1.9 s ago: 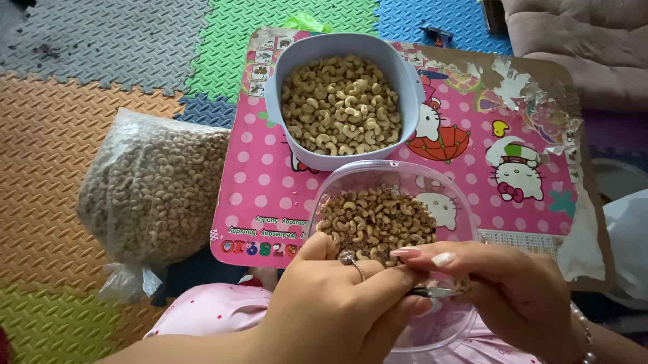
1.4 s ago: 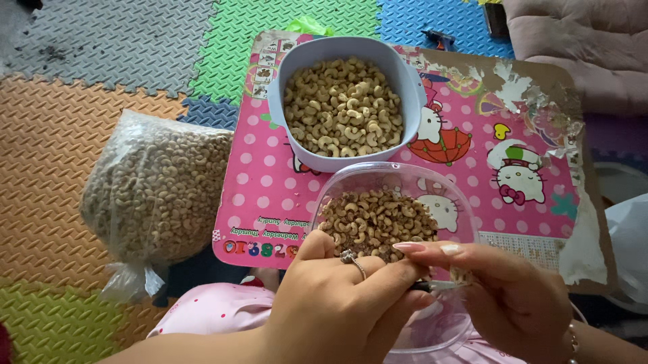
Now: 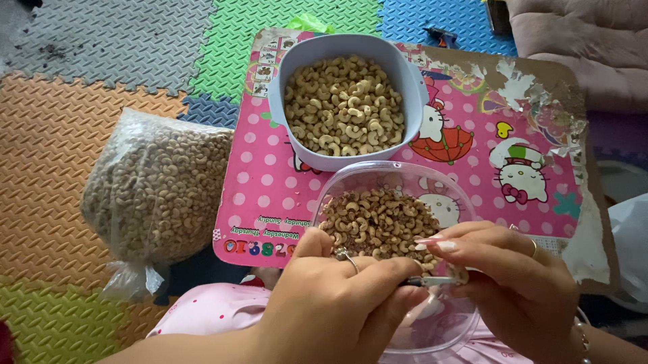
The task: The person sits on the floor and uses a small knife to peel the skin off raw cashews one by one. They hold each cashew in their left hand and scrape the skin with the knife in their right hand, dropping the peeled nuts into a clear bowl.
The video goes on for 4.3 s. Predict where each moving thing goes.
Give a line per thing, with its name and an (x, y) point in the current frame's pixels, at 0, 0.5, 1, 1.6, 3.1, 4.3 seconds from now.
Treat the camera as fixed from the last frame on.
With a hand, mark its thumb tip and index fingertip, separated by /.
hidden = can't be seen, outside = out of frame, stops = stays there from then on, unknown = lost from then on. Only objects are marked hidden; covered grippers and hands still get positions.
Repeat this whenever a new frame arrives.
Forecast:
raw cashew nut: (458, 274) (453, 278) (449, 275) (444, 267) (446, 264) (441, 270)
left hand: (420, 292)/(415, 273) (419, 292)/(410, 271) (421, 290)/(410, 251) (404, 270)/(383, 269) (419, 286)/(389, 272) (390, 263)/(388, 265)
right hand: (461, 280)/(449, 250) (456, 274)/(445, 259) (452, 280)/(442, 252) (457, 278)/(433, 254) (455, 270)/(435, 249) (459, 286)/(432, 248)

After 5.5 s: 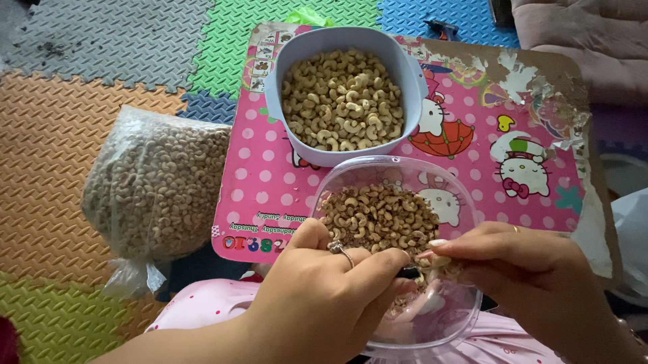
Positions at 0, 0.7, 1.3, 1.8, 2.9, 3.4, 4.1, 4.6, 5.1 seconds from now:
raw cashew nut: (444, 265) (447, 252) (453, 255) (442, 263) (444, 270) (442, 275) stops
left hand: (397, 276)/(396, 267) (402, 272)/(399, 249) (397, 272)/(407, 248) (397, 272)/(402, 244) (403, 278)/(405, 242) (402, 287)/(406, 267) (402, 290)/(406, 277) (400, 283)/(403, 263) (403, 289)/(400, 284)
right hand: (457, 276)/(440, 252) (456, 263)/(449, 235) (457, 270)/(457, 244) (440, 276)/(444, 251) (442, 290)/(444, 257) (442, 292)/(437, 261) (441, 293)/(437, 264) (447, 285)/(442, 258) (441, 289)/(439, 259)

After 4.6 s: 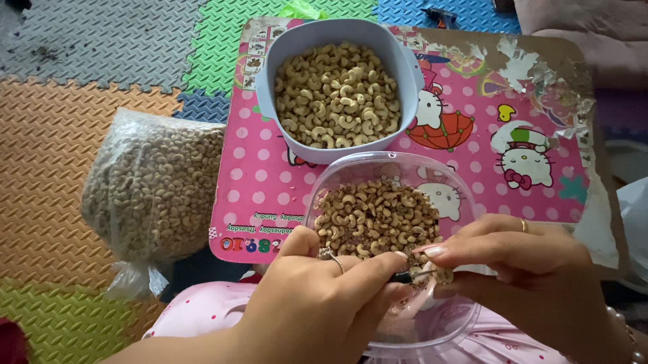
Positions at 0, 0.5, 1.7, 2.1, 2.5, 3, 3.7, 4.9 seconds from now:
small knife with black handle: (407, 276) (407, 278) (406, 282) (408, 288) (409, 294) (407, 292) (405, 283) (426, 283)
raw cashew nut: (439, 273) (438, 274) (444, 280) (444, 286) (443, 292) (441, 288) (436, 277) (465, 266)
left hand: (394, 285)/(398, 263) (399, 291)/(396, 285) (394, 289)/(394, 268) (399, 300)/(399, 285) (401, 307)/(391, 319) (403, 305)/(383, 316) (402, 291)/(392, 285) (420, 300)/(441, 255)
right hand: (444, 284)/(438, 257) (439, 289)/(436, 258) (445, 291)/(443, 264) (447, 291)/(441, 274) (449, 297)/(440, 287) (442, 293)/(435, 276) (436, 287)/(433, 266) (461, 284)/(479, 261)

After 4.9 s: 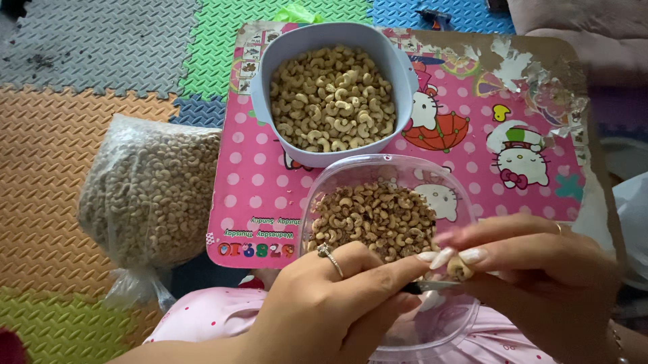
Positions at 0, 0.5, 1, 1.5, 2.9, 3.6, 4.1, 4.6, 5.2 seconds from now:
small knife with black handle: (420, 286) (431, 296) (428, 300) (429, 302) (421, 292) (417, 288) (416, 295) (416, 291) (414, 285)
raw cashew nut: (460, 268) (461, 281) (462, 287) (465, 288) (455, 279) (453, 279) (455, 282) (452, 281) (452, 274)
left hand: (414, 303)/(434, 257) (417, 304)/(439, 276) (414, 299)/(445, 267) (415, 302)/(445, 270) (410, 294)/(426, 274) (405, 293)/(421, 268) (407, 294)/(418, 275) (408, 296)/(417, 274) (403, 294)/(416, 266)
right hand: (457, 286)/(473, 262) (459, 295)/(481, 277) (458, 310)/(480, 275) (458, 310)/(488, 276) (452, 298)/(472, 273) (445, 300)/(464, 263) (452, 296)/(461, 269) (445, 298)/(460, 272) (439, 288)/(465, 265)

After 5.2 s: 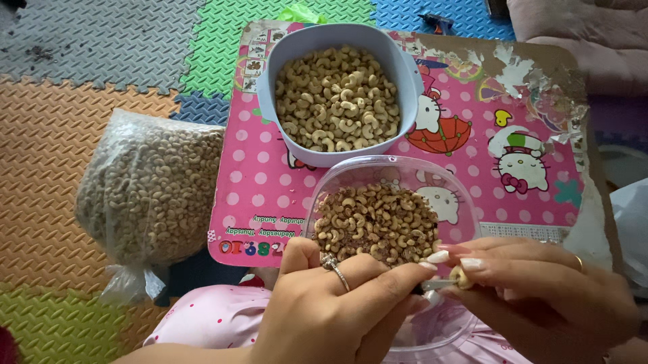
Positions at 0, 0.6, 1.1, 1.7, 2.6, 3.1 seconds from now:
small knife with black handle: (425, 286) (428, 284) (424, 291) (423, 288) (412, 283) (411, 284)
raw cashew nut: (461, 276) (464, 277) (458, 282) (460, 282) (452, 278) (444, 280)
left hand: (414, 295)/(428, 268) (419, 292)/(428, 272) (418, 295)/(423, 276) (415, 291)/(424, 269) (407, 286)/(396, 277) (403, 286)/(377, 296)
right hand: (446, 290)/(475, 268) (449, 297)/(487, 268) (464, 291)/(467, 277) (449, 302)/(469, 269) (437, 294)/(463, 273) (436, 295)/(453, 276)

